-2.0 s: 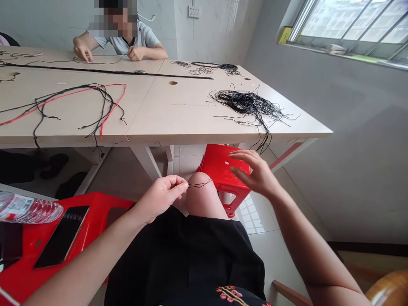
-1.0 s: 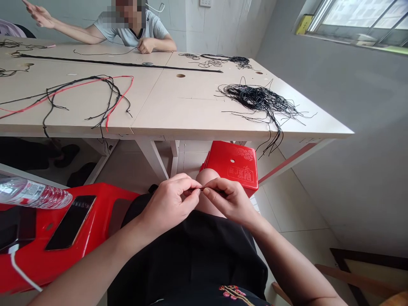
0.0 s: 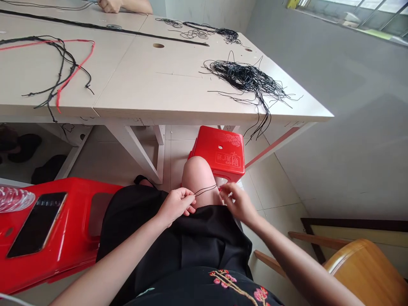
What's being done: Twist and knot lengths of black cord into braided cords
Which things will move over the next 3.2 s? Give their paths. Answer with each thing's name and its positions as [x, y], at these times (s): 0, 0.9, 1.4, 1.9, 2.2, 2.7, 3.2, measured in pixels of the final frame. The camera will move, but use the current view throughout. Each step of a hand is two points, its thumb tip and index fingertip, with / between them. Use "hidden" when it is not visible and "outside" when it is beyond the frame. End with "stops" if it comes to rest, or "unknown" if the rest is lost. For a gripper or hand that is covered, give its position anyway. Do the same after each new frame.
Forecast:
thin black cord: [206, 190] [210, 205] [191, 210] hidden hidden hidden hidden
left hand: [196, 198]/[195, 201] [201, 211]/[198, 217] [184, 206]/[185, 207] [126, 234]/[124, 232] [115, 293]/[120, 276] [132, 245]/[127, 210] [148, 205]/[147, 186]
right hand: [226, 191]/[224, 190] [216, 215]/[211, 211] [196, 212]/[191, 210] [229, 188]/[229, 190] [224, 165]/[225, 159] [222, 201]/[221, 197] [258, 222]/[256, 217]

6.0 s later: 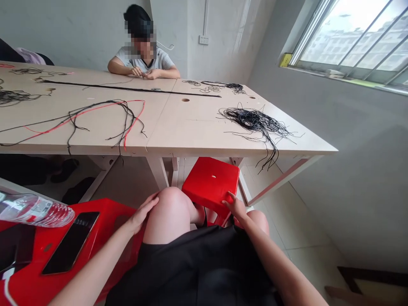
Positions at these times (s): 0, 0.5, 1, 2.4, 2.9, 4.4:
right hand: [226, 200]/[226, 195] [228, 197]/[230, 193] [222, 190]/[222, 187] [204, 267]/[206, 275] [200, 275]/[198, 280] [199, 266]/[190, 273]

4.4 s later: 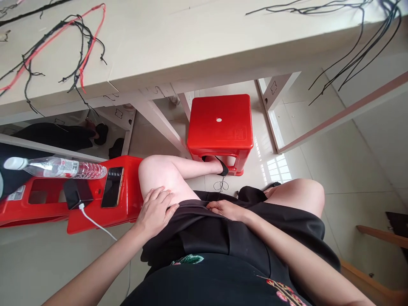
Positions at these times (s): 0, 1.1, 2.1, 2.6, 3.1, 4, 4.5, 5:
thin black cord: [221, 185] [225, 191] [179, 182] [163, 197] [217, 188] [218, 185] [209, 189] [207, 191]
right hand: [210, 210]/[203, 214] [230, 197]/[226, 197] [195, 190]/[203, 196] [182, 199]/[198, 203] [217, 197]/[234, 199] [235, 189]/[244, 194] [208, 190]/[202, 180] [203, 191]/[198, 193]

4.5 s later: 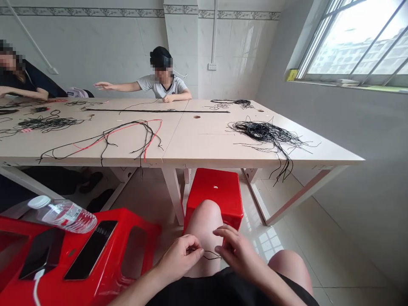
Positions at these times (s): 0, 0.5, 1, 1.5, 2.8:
thin black cord: [212, 254] [207, 257] [208, 247] [200, 237] [209, 236]
left hand: [203, 249]/[200, 256] [198, 252]/[196, 259] [199, 241]/[196, 251] [202, 236]/[199, 242] [207, 232]/[205, 237]
right hand: [217, 245]/[212, 236] [210, 248]/[205, 252] [218, 230]/[216, 218] [202, 232]/[214, 212] [211, 235]/[210, 243]

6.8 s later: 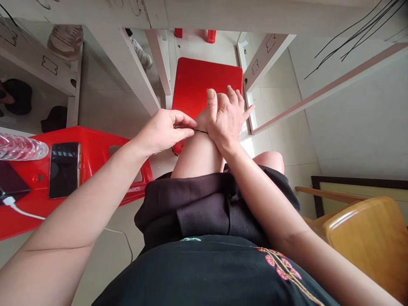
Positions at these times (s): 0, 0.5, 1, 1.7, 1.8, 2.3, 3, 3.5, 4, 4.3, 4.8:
left hand: [194, 133]/[197, 127] [193, 128]/[195, 119] [192, 130]/[194, 120] [192, 131]/[196, 120] [193, 130]/[196, 118] [191, 134]/[194, 127] [192, 130]/[191, 135] [188, 137]/[188, 135] [188, 133]/[188, 136] [188, 132]/[187, 137] [185, 137]/[185, 136]
right hand: [210, 95]/[211, 97] [206, 94]/[206, 107] [203, 99]/[204, 107] stops

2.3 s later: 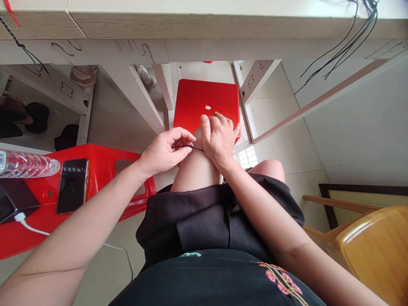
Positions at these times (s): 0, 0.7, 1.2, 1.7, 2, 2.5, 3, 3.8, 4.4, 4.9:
left hand: [191, 150]/[194, 143] [192, 145]/[191, 150] [188, 152]/[188, 150] [188, 148]/[188, 150] [188, 147]/[188, 152] [186, 152]/[186, 151] [186, 150]/[186, 152] [186, 149]/[185, 154] [187, 151]/[188, 151] [202, 153]/[201, 159]

